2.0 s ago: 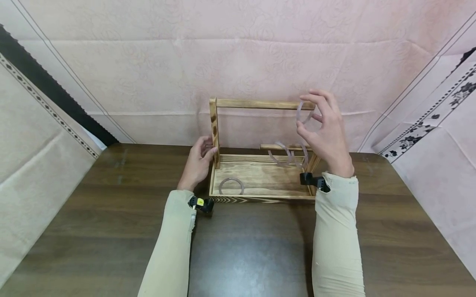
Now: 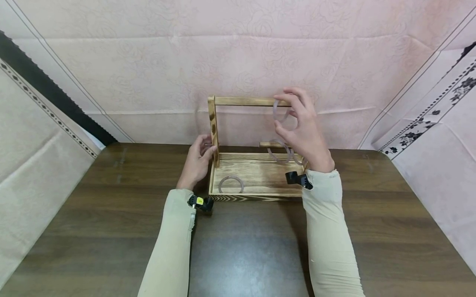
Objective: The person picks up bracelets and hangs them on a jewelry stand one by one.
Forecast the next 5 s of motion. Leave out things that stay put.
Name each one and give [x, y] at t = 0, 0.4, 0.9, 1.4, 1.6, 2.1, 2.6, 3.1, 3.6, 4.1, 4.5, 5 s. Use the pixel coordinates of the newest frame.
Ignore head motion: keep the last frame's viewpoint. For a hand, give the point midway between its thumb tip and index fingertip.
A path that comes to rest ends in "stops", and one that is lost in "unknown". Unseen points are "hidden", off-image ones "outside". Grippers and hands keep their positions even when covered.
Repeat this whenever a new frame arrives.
translucent lilac bangle: [282, 111] [277, 111] [273, 111] [269, 111] [266, 112] [259, 112] [255, 111] [252, 112] [250, 112] [248, 112] stops
right hand: [274, 110] [270, 110] [265, 111] [261, 111] [259, 111] [253, 111] [247, 112] [243, 113] [241, 113] [242, 115] [243, 115] [250, 115]

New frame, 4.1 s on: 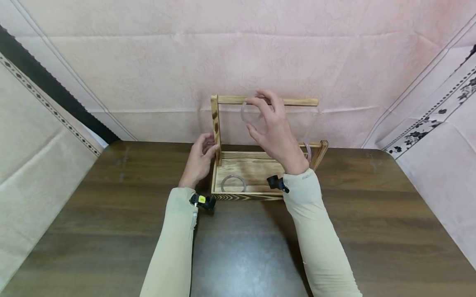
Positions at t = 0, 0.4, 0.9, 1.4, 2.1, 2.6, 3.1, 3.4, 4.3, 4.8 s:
right hand: [245, 113] [246, 113] [254, 114] [251, 125] [240, 145] [232, 154] [227, 161] [224, 165] [223, 175] [224, 178]

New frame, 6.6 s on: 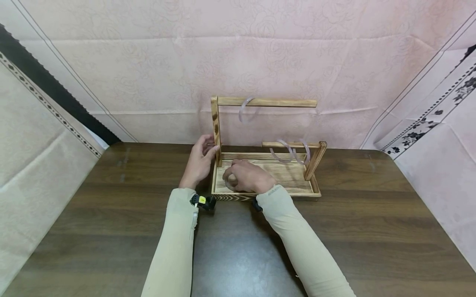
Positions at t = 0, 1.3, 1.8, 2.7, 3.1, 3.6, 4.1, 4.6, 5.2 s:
translucent lilac bangle: [234, 182] [233, 178] [234, 175] [235, 169] [236, 165] [237, 161] [239, 156] [244, 151] [252, 146]
right hand: [228, 185] [227, 181] [228, 177] [228, 173] [228, 169] [230, 165] [231, 158] [235, 154] [242, 148]

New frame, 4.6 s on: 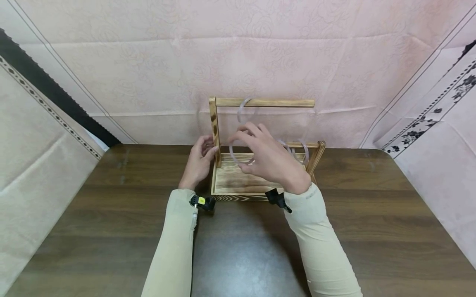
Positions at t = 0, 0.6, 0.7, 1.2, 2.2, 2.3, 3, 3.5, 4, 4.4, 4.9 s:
translucent lilac bangle: [242, 152] [250, 146] [252, 144] [257, 141] [272, 132] [274, 132] [281, 128] [286, 126] [292, 124] [295, 123] [298, 121]
right hand: [233, 155] [241, 148] [241, 147] [246, 142] [260, 133] [261, 132] [269, 129] [275, 126] [282, 126] [285, 125] [288, 124]

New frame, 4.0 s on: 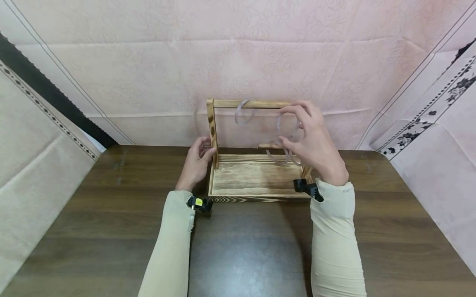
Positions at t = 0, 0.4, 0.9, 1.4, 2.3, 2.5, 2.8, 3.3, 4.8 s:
translucent lilac bangle: [289, 125] [292, 124] [295, 123] [299, 121] [303, 121] [303, 120] [304, 119] [305, 117] [302, 114]
right hand: [279, 127] [282, 126] [285, 126] [289, 123] [293, 121] [294, 120] [295, 119] [295, 117] [293, 113]

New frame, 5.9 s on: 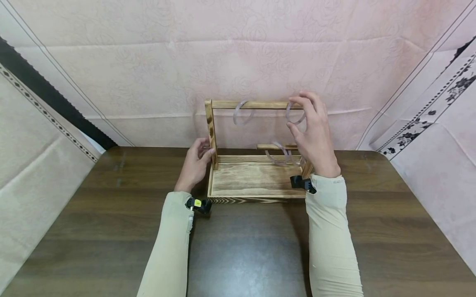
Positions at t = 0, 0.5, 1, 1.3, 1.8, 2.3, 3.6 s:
translucent lilac bangle: [296, 112] [295, 111] [292, 112] [286, 112] [281, 112] [276, 113] hidden
right hand: [288, 112] [287, 111] [284, 111] [279, 111] [272, 112] [268, 112] unknown

